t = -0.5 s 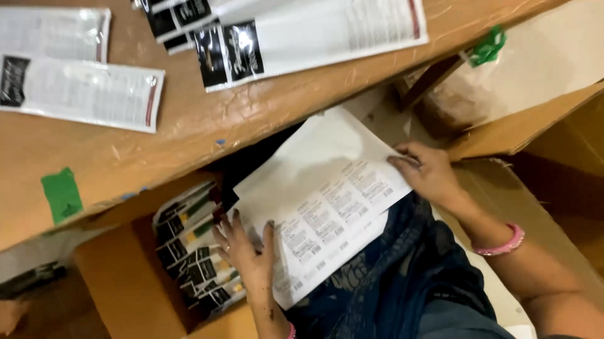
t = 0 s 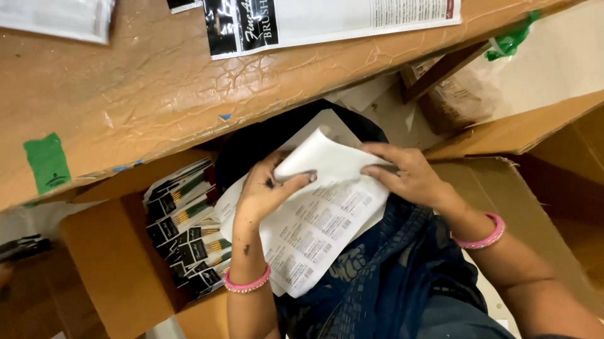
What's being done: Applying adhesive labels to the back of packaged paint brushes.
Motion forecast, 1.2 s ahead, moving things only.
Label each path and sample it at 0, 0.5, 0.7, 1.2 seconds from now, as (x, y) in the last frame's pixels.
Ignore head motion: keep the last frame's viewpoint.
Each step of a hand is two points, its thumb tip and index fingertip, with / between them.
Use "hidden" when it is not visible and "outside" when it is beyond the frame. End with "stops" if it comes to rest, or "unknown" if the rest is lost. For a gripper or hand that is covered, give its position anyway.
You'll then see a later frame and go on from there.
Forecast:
white sheet of printed adhesive labels: (319, 207) (317, 206) (315, 207) (297, 203)
left hand: (307, 175)/(287, 149) (308, 179)/(311, 164) (305, 175)/(307, 157) (284, 151)/(275, 138)
right hand: (366, 174)/(359, 155) (342, 184)/(337, 171) (340, 185)/(334, 174) (383, 263)/(381, 261)

